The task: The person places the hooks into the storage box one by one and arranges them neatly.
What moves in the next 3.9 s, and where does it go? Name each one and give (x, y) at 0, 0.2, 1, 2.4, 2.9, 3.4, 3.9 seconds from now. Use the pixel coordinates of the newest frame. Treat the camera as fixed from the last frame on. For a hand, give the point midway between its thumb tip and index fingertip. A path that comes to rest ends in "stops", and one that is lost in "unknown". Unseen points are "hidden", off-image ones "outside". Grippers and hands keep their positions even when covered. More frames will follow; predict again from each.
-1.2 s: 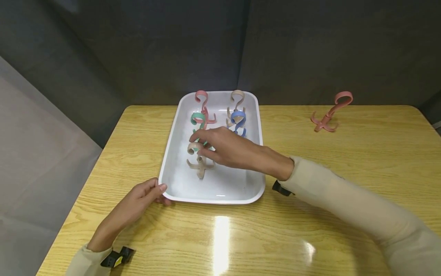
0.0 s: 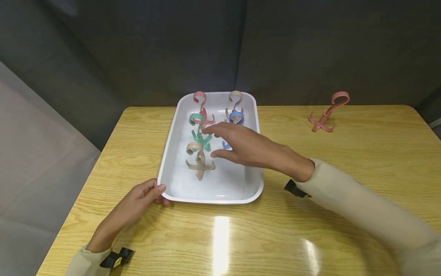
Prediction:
right hand: (215, 145) (221, 143) (248, 133) (297, 109) (312, 102) (326, 99) (336, 98)

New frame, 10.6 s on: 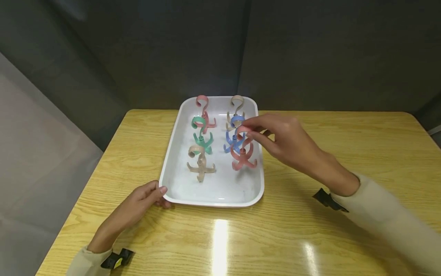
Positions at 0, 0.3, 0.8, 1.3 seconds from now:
pink plastic four-prong hook: (243, 151) (239, 155) (237, 158) (235, 160)
right hand: (250, 134) (246, 139) (243, 144) (243, 147)

